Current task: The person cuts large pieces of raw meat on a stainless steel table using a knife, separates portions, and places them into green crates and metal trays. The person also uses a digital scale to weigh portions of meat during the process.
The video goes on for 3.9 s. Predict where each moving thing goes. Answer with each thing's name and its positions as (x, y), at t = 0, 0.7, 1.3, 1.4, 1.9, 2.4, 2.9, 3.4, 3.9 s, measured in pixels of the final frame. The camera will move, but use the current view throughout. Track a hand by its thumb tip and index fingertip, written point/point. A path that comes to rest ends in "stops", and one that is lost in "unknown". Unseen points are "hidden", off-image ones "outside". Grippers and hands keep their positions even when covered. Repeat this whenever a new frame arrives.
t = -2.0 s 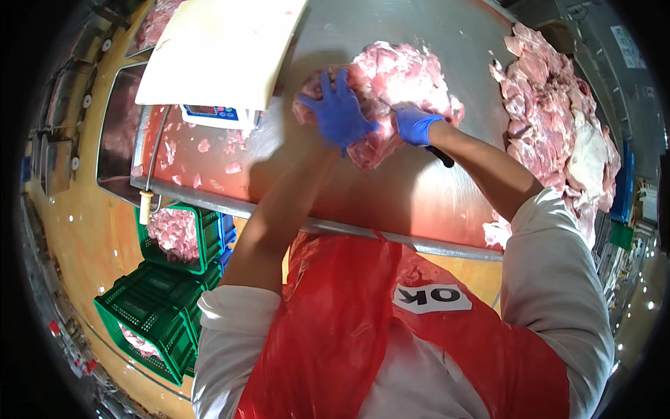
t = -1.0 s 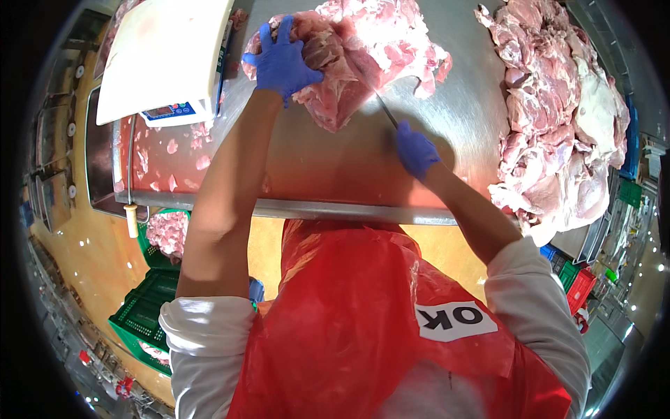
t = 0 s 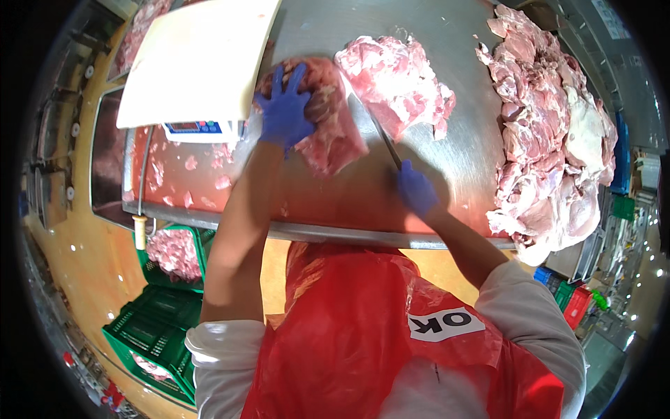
black-handled butcher knife: (392, 150) (375, 160) (375, 181) (346, 148) (403, 191) (394, 166) (397, 192) (397, 121) outside
large slab of raw meat: (317, 113) (301, 165) (276, 169) (275, 171) (281, 171) (320, 188) (347, 193) (277, 126) (189, 48)
left hand: (312, 119)/(307, 97) (298, 175)/(304, 156) (277, 190)/(271, 175) (275, 193)/(270, 178) (281, 178)/(294, 175) (254, 187)/(255, 175) (302, 185)/(315, 173) (187, 117)/(232, 95) (161, 57)/(165, 48)
right hand: (404, 170)/(403, 166) (392, 177)/(394, 173) (384, 197)/(386, 191) (357, 175)/(361, 171) (402, 207)/(402, 201) (392, 177)/(382, 179) (398, 205)/(388, 207) (393, 131)/(371, 119) outside

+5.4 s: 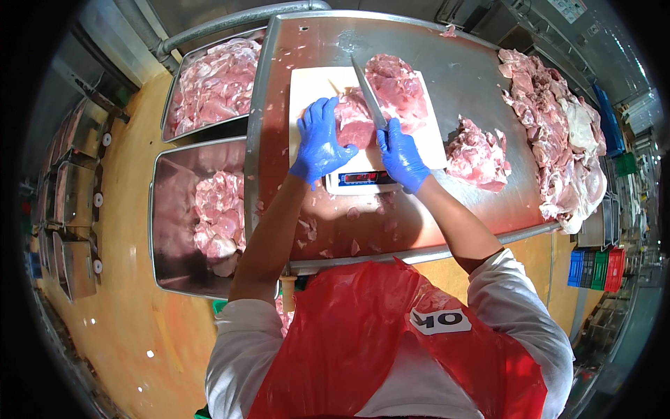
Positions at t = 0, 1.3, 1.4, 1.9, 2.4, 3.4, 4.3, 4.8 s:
black-handled butcher knife: (376, 112) (390, 157) (361, 133) (378, 176) (426, 170) (480, 205) (441, 124) (471, 118)
fist-sized chunk of raw meat: hidden hidden (336, 136) (299, 116) (264, 126) hidden hidden hidden
left hand: (353, 144)/(336, 99) (327, 158)/(324, 121) (332, 158)/(329, 122) (296, 136)/(288, 102) (244, 128)/(262, 113) (354, 21)/(353, 19) (366, 153)/(381, 122) (319, 106)/(311, 96)
right hand: (381, 132)/(388, 129) (400, 191)/(405, 180) (373, 161)/(376, 153) (393, 205)/(395, 197) (421, 189)/(425, 190) (472, 214)/(469, 222) (429, 136)/(421, 131) (465, 122)/(456, 121)

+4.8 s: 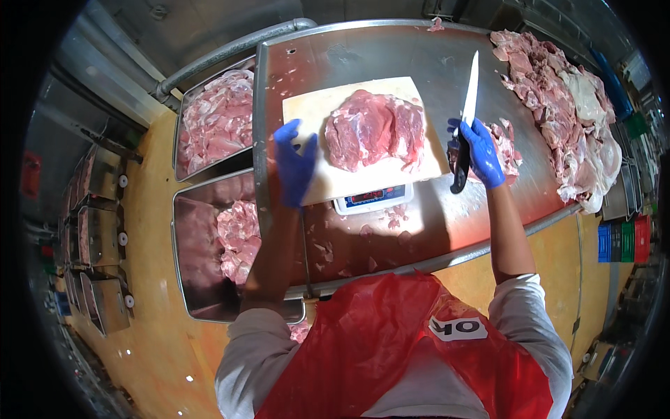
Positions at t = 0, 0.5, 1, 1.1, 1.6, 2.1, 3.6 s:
black-handled butcher knife: (468, 117) (425, 109) (428, 117) (424, 121) (394, 149) (423, 167) (465, 176)
large slab of raw meat: (375, 131) (389, 121) (386, 118) (382, 118) (384, 120) (384, 128) (370, 119)
small meat trimming: hidden hidden hidden hidden hidden (383, 163) (377, 218)
left hand: (311, 135)/(302, 127) (385, 124)/(389, 108) (377, 111)/(379, 79) (375, 112)/(381, 80) (417, 106)/(393, 84) (408, 127)/(407, 96) (384, 221)/(383, 215)
right hand: (462, 123)/(453, 123) (421, 113)/(414, 116) (420, 125)/(414, 127) (417, 130)/(411, 132) (408, 161)/(406, 151) (435, 177)/(435, 171) (471, 194)/(472, 188)

